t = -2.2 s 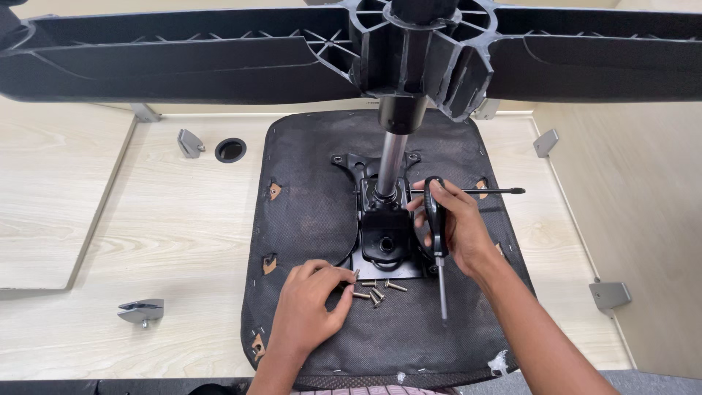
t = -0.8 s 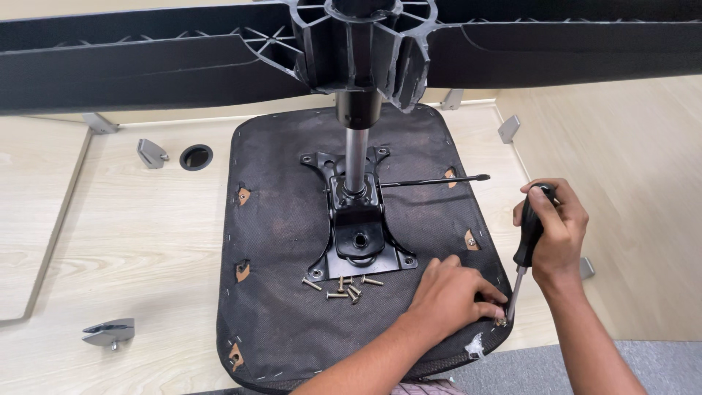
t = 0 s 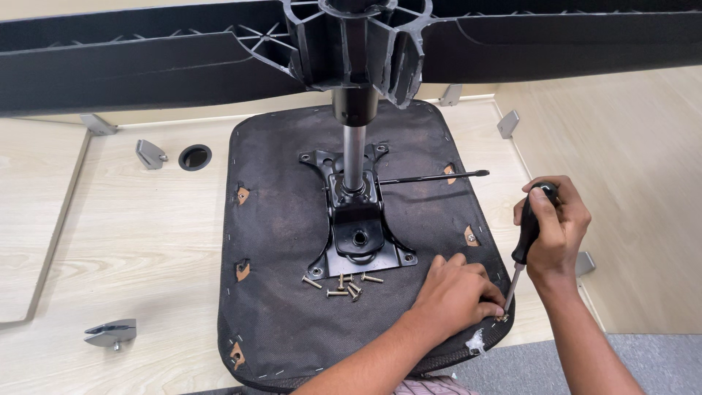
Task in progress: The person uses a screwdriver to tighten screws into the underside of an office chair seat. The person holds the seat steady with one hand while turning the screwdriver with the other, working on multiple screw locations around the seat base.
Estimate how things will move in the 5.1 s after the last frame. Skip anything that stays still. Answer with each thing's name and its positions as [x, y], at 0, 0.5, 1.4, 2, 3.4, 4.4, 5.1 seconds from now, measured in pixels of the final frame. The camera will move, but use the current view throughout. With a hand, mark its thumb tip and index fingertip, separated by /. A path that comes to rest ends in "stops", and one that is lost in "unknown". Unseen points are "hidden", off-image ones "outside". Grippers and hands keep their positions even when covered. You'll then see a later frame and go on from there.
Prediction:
black-handled screwdriver: [522, 249] [523, 253] [541, 278] [519, 276] [528, 272] [527, 266] [540, 273]
left hand: [503, 318]/[500, 307] [507, 319]/[498, 306] [499, 316]/[503, 308] [489, 290]/[498, 284] [472, 275]/[484, 264] [470, 275]/[481, 269] [469, 276]/[480, 271]
right hand: [535, 192]/[526, 192] [543, 197]/[532, 198] [592, 245]/[567, 235] [535, 208]/[536, 223] [582, 205]/[560, 218] [565, 198]/[554, 198] [613, 215]/[569, 215]

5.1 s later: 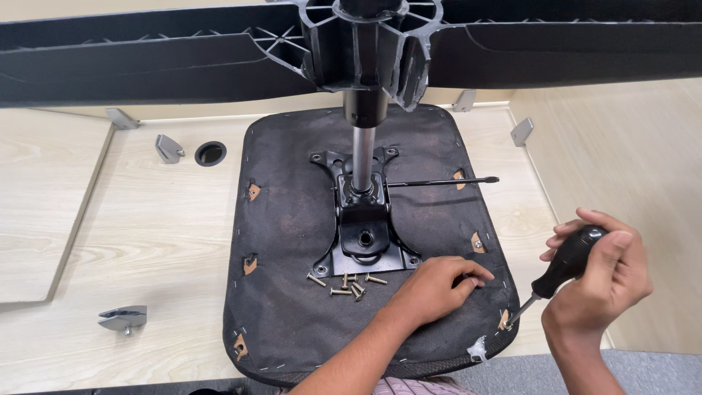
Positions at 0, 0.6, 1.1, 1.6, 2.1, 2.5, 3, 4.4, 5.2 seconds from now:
right hand: [625, 226]/[579, 224] [614, 228]/[595, 229] [613, 223]/[595, 228] [604, 224]/[603, 225] [592, 228]/[597, 228] [638, 241]/[606, 230] [635, 237]/[613, 227] [618, 241]/[608, 224] [582, 235]/[604, 231]

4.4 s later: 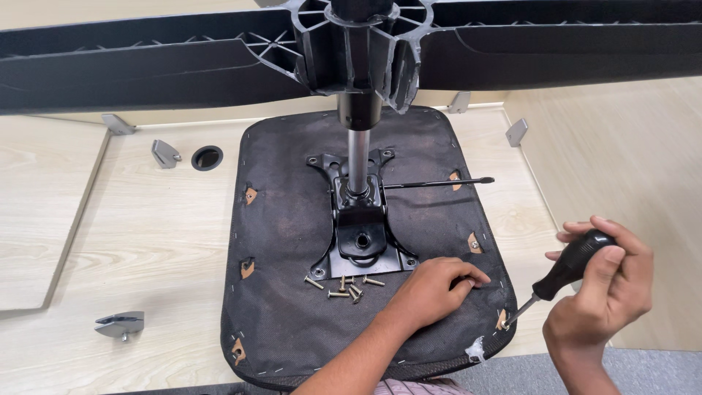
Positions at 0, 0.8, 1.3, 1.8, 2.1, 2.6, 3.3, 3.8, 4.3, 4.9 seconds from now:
right hand: [612, 240]/[601, 222] [575, 234]/[598, 229] [577, 235]/[589, 225] [575, 232]/[596, 217] [599, 237]/[609, 231] [572, 237]/[602, 230] [606, 241]/[608, 220] [613, 242]/[608, 224] [600, 239]/[608, 232] [575, 232]/[613, 232]

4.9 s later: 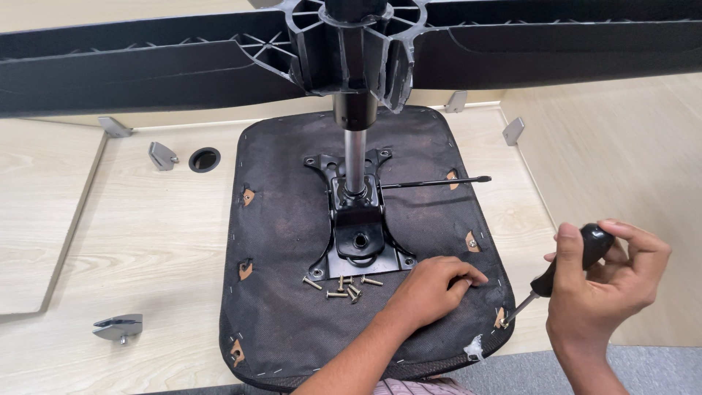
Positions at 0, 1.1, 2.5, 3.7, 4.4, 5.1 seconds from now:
right hand: [572, 230]/[609, 229] [569, 230]/[600, 222] [600, 234]/[603, 218] [556, 233]/[584, 223] [565, 226]/[584, 203] [591, 240]/[583, 224]

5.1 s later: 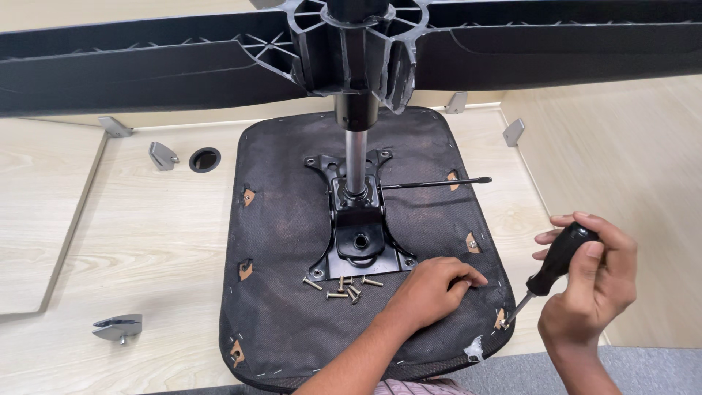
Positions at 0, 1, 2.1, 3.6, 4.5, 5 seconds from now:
right hand: [592, 240]/[584, 224] [580, 231]/[585, 216] [552, 229]/[574, 216] [574, 228]/[595, 215] [585, 231]/[588, 210] [561, 228]/[598, 224]

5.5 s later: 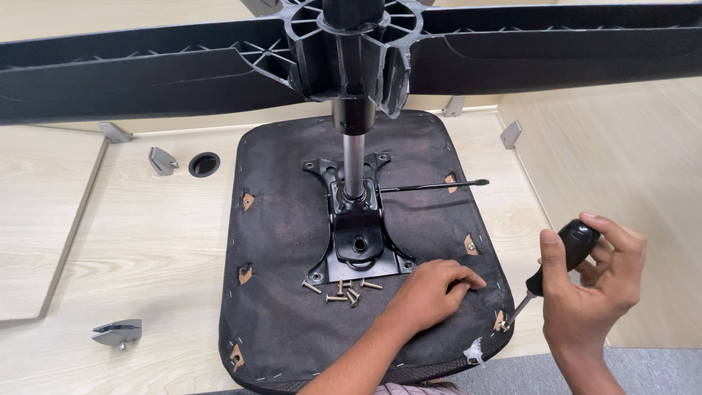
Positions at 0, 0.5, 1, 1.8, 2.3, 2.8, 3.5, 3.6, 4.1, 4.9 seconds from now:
black-handled screwdriver: [537, 282] [546, 270] [544, 252] [485, 260] stops
left hand: [466, 287]/[478, 285] [502, 341]/[503, 312] [510, 340]/[499, 321] [505, 335]/[512, 322] [503, 335]/[507, 319] [506, 341]/[498, 321] [505, 339]/[509, 315] [507, 337]/[510, 321] [508, 338]/[511, 322] [509, 341]/[503, 319]
right hand: [553, 237]/[588, 222] [585, 221]/[586, 200] [569, 177]/[550, 167] [445, 211]/[426, 215] [449, 207]/[430, 212] stops

